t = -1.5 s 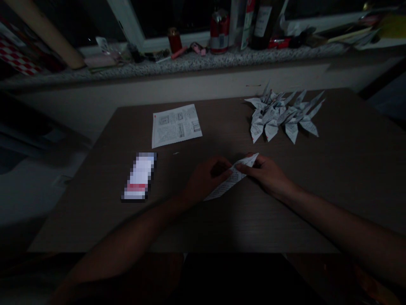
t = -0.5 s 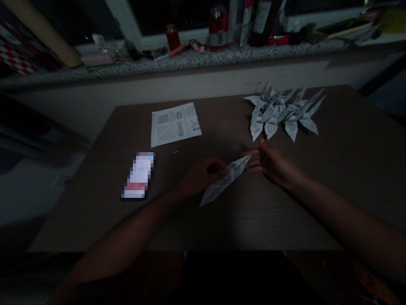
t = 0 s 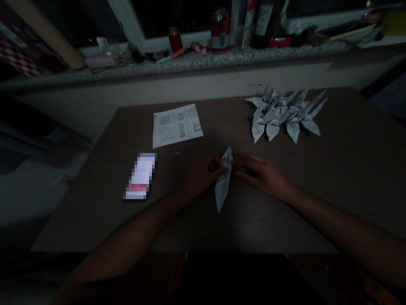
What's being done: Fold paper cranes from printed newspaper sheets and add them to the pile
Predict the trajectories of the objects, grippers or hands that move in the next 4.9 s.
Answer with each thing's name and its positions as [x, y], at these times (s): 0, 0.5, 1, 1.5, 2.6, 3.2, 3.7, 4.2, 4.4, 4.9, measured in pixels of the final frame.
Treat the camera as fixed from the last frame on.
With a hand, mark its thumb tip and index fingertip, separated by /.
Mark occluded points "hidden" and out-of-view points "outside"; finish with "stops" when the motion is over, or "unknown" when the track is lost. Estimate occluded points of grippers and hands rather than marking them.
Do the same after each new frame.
left hand: [228, 169]/[222, 168] [225, 173]/[222, 170] [226, 181]/[230, 170] [226, 182]/[232, 171] [226, 183]/[231, 163] [226, 183]/[231, 164] [227, 184]/[233, 164] [227, 185]/[233, 172] [228, 185]/[232, 174] [228, 185]/[233, 176]
right hand: [237, 174]/[229, 166] [235, 180]/[226, 174] [236, 178]/[228, 165] [240, 198]/[228, 190] [239, 178]/[230, 167] [235, 168]/[222, 153] [232, 160]/[222, 143] [234, 172]/[221, 153] [235, 178]/[220, 158] [232, 163]/[220, 147]

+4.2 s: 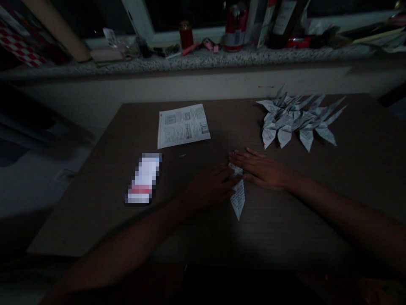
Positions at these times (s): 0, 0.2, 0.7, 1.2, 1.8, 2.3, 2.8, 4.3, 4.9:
partly folded newspaper crane: [237, 186] [237, 187] [237, 187] [237, 186] [237, 186] [238, 185] [240, 186] [239, 184] [227, 178]
left hand: [234, 192]/[241, 178] [235, 192]/[240, 180] [235, 192]/[241, 182] [235, 191]/[242, 180] [227, 191]/[238, 181] [232, 190]/[235, 182] [232, 190]/[234, 183] [233, 175]/[228, 172] [230, 173]/[226, 169]
right hand: [242, 178]/[230, 158] [243, 185]/[229, 163] [239, 168]/[228, 151] [251, 192]/[241, 186] [249, 191]/[238, 187] [247, 190]/[239, 185] [249, 183]/[239, 182] [243, 176]/[245, 177] [239, 185]/[233, 182]

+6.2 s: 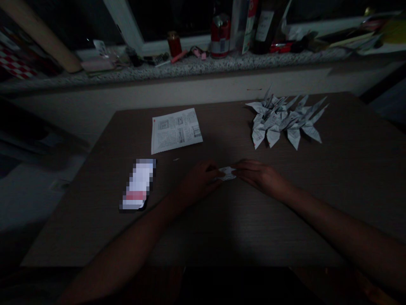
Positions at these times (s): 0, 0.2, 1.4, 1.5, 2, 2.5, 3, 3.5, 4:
left hand: [222, 182]/[225, 177] [222, 181]/[224, 177] [222, 193]/[230, 177] stops
right hand: [239, 178]/[231, 176] [239, 177]/[230, 176] [232, 190]/[224, 166] [231, 196]/[224, 168] stops

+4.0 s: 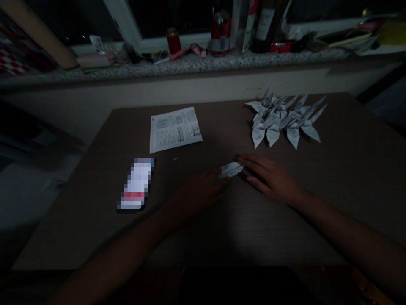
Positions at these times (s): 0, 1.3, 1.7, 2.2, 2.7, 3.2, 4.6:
partly folded newspaper crane: [230, 171] [232, 175] [230, 181] [221, 182] [229, 181] [230, 181] [227, 167]
left hand: [222, 195]/[229, 180] [225, 182]/[225, 178] [222, 180]/[228, 177] [218, 176]/[220, 174] [220, 184]/[226, 178] [221, 182]/[226, 176] [223, 178]/[222, 176]
right hand: [246, 179]/[237, 160] [243, 177]/[238, 173] [243, 174]/[234, 169] [238, 184]/[226, 177] [238, 181]/[228, 177] [238, 181]/[230, 177] [235, 177]/[235, 175]

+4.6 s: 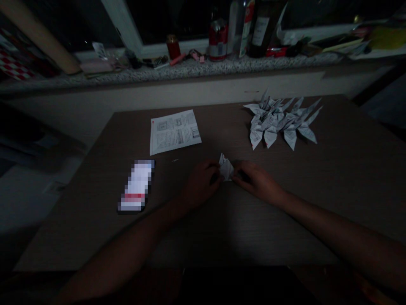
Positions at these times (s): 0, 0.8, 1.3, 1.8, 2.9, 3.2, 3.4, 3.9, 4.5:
left hand: [222, 179]/[221, 177] [221, 177]/[216, 176] [221, 177]/[218, 173] [223, 181]/[222, 171] [223, 191]/[228, 178] [224, 193]/[229, 179] [224, 192]/[228, 178] stops
right hand: [234, 178]/[233, 176] [234, 179]/[231, 174] [234, 180]/[227, 174] [234, 185]/[225, 180] [241, 178]/[233, 175] [234, 183]/[228, 167] [227, 191]/[221, 166] stops

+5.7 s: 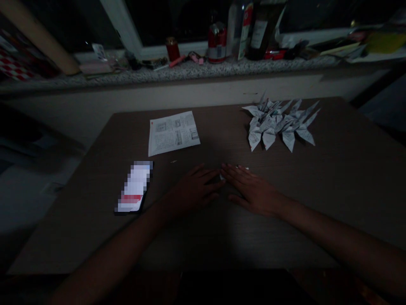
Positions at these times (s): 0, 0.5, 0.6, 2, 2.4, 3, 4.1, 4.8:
left hand: [218, 196]/[226, 184] [218, 193]/[225, 184] [220, 192]/[225, 183] [219, 179]/[222, 175] [223, 181]/[223, 178] [225, 185]/[226, 182] [223, 184]/[223, 183] [224, 184]/[223, 183]
right hand: [228, 199]/[220, 172] [237, 190]/[229, 166] [237, 189]/[229, 166] [232, 179]/[228, 172] [232, 179]/[231, 179] [230, 183]/[230, 184] [234, 182]/[233, 183] [237, 181]/[238, 183]

